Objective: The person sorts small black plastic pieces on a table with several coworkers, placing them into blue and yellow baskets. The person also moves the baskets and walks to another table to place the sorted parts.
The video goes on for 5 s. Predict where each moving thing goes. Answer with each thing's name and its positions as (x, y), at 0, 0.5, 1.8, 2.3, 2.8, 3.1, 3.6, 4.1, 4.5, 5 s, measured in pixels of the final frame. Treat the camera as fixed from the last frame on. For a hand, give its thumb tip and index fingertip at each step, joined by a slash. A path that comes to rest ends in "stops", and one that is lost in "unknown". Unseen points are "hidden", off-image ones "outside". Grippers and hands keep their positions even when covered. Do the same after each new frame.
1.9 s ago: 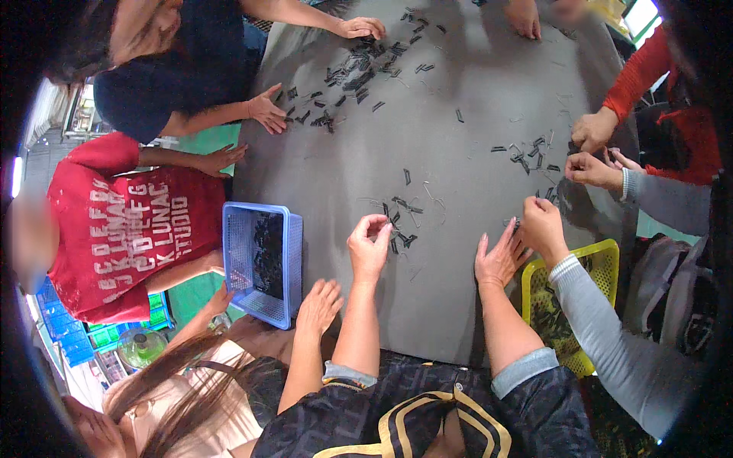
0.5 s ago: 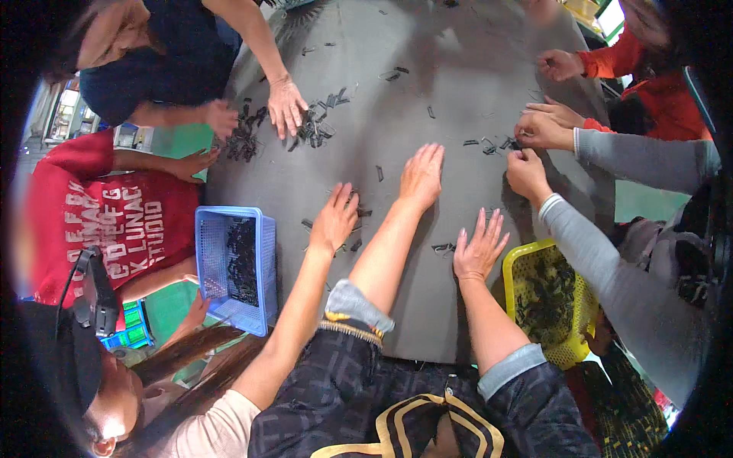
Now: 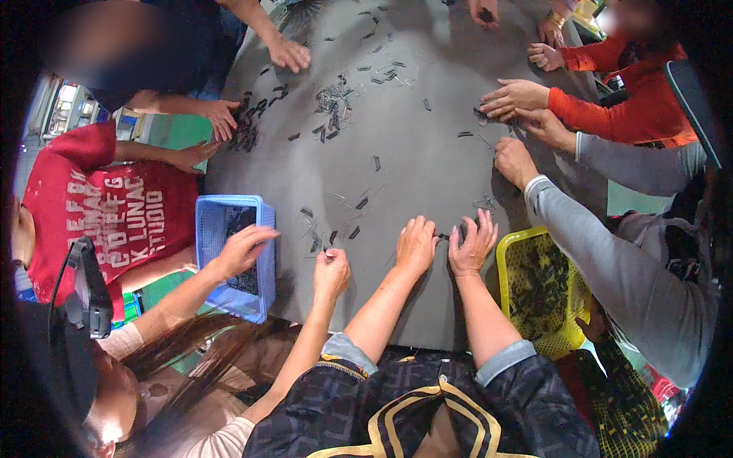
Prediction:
small bunch of black plastic pieces: (444, 237) (447, 252) (379, 243) (278, 246) hidden hidden hidden hidden hidden hidden
left hand: (435, 239)/(431, 233) (402, 255)/(395, 247) (368, 241)/(375, 229) (248, 237)/(267, 224) (230, 231)/(237, 224) (316, 268)/(298, 252) (346, 236)/(320, 214) (365, 257)/(344, 235) (388, 243)/(359, 219) (411, 287)/(399, 269)
right hand: (455, 229)/(465, 217) (441, 255)/(447, 243) (387, 258)/(391, 249) (419, 288)/(422, 271) (410, 298)/(411, 267) (413, 296)/(412, 266) (437, 262)/(448, 229) (441, 259)/(455, 228) (441, 262)/(454, 231) (454, 253)/(472, 226)

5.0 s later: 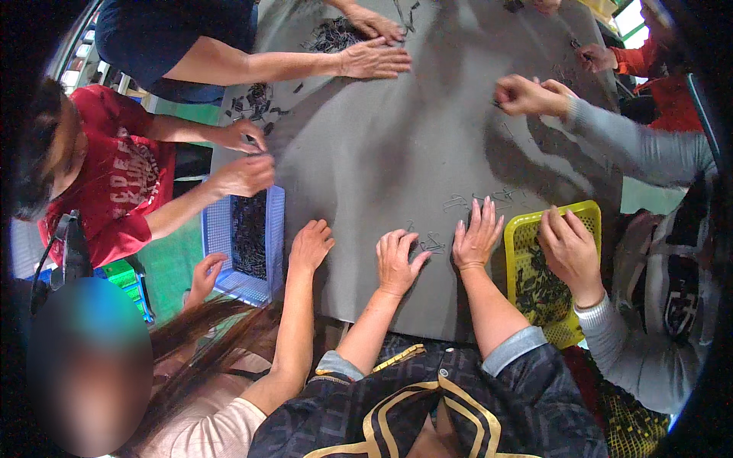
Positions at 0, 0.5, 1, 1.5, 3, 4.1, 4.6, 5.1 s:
left hand: (418, 251)/(409, 233) (388, 273)/(380, 256) (340, 244)/(311, 233) (323, 144)/(293, 136) (388, 222)/(374, 202) (407, 203)/(396, 176) (375, 208)/(359, 189) (376, 207)/(360, 188)
right hand: (459, 224)/(476, 200) (408, 277)/(414, 244) (433, 284)/(434, 254) (447, 255)/(457, 227) (445, 244)/(458, 216) (453, 240)/(473, 212) (444, 248)/(459, 215) (469, 195)/(492, 174)

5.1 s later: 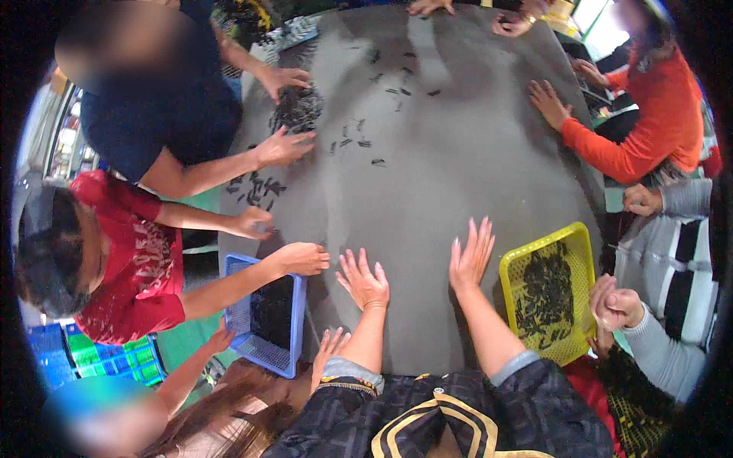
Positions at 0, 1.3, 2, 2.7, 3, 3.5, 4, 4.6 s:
handful of black plastic pieces and wire clips: hidden hidden hidden hidden hidden (439, 203) (420, 230) (325, 267)
left hand: (377, 265)/(360, 250) (376, 283)/(363, 268) (376, 281)/(363, 265) unknown
right hand: (458, 242)/(476, 220) (458, 277)/(471, 252) (457, 276)/(471, 251) unknown

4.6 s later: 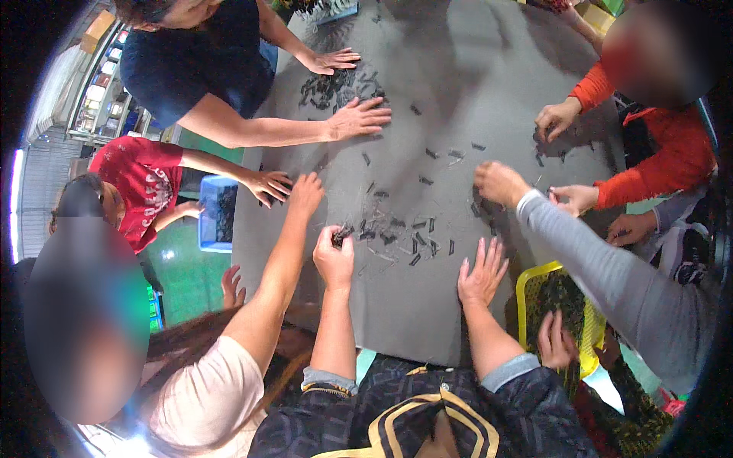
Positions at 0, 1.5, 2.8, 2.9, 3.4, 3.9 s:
handful of black plastic pieces and wire clips: (341, 235) (368, 246) hidden hidden hidden hidden
left hand: (352, 233)/(345, 229) (380, 277)/(373, 259) (388, 273)/(391, 251) (393, 271)/(396, 247) (401, 272)/(408, 252) (410, 252)/(416, 231)
right hand: (466, 260)/(484, 237) (424, 295)/(424, 278) (423, 287)/(428, 263) (425, 302)/(431, 277) (439, 259)/(443, 233) (437, 309)/(443, 288)

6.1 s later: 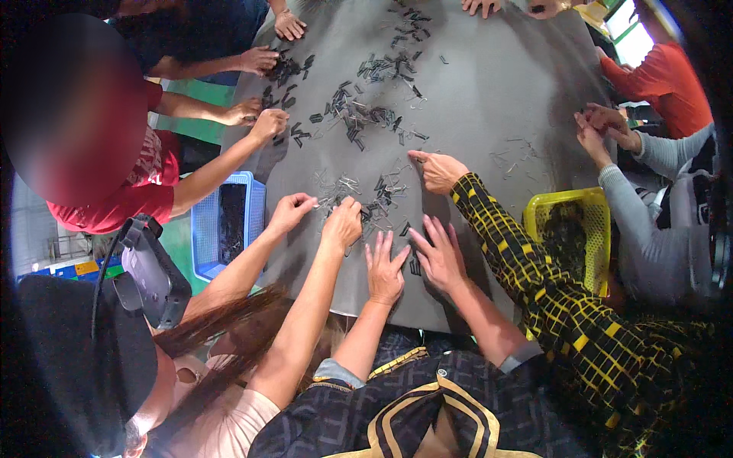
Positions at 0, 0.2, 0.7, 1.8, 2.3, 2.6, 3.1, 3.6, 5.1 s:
left hand: (396, 262)/(407, 244) (385, 258)/(392, 236) (400, 247)/(410, 223) (342, 240)/(342, 234) (389, 250)/(371, 228) (399, 253)/(390, 231) (407, 257)/(408, 235) (407, 267)/(402, 242) (380, 260)/(362, 237)
right hand: (419, 254)/(415, 230) (429, 251)/(429, 225) (426, 281)/(430, 251) (428, 260)/(429, 233) (426, 245)/(432, 215) (443, 246)/(454, 216) (441, 267)/(438, 242) (435, 267)/(434, 240) (439, 256)/(448, 227)

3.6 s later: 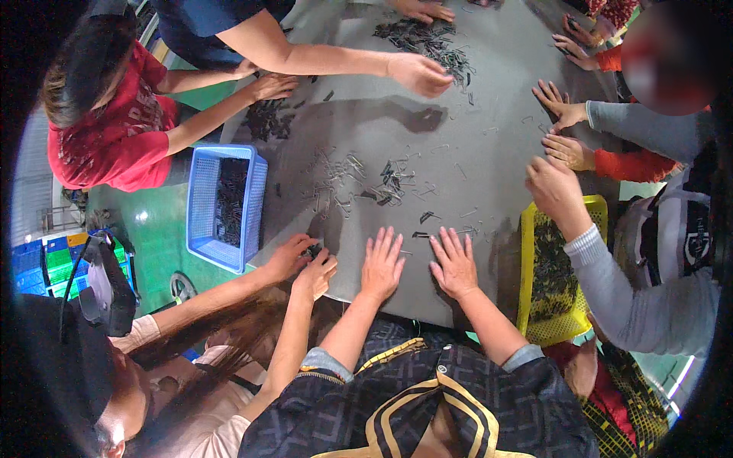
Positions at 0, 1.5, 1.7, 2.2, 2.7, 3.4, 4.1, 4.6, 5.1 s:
loose pile of thin metal wire clips: (337, 180) (337, 180) (337, 180) (337, 180) (337, 180) (337, 180) (337, 180) (384, 186) (413, 189)
left hand: (405, 262)/(402, 236) (377, 252)/(362, 227) (405, 237)/(393, 207) (386, 220)/(373, 196) (399, 249)/(395, 235) (377, 268)/(357, 246) (412, 235)/(393, 208) (379, 192)/(351, 175) (359, 131)/(339, 114)
right hand: (433, 265)/(434, 237) (437, 255)/(450, 225) (419, 280)/(420, 249) (455, 232)/(470, 205) (456, 232)/(472, 205) unknown

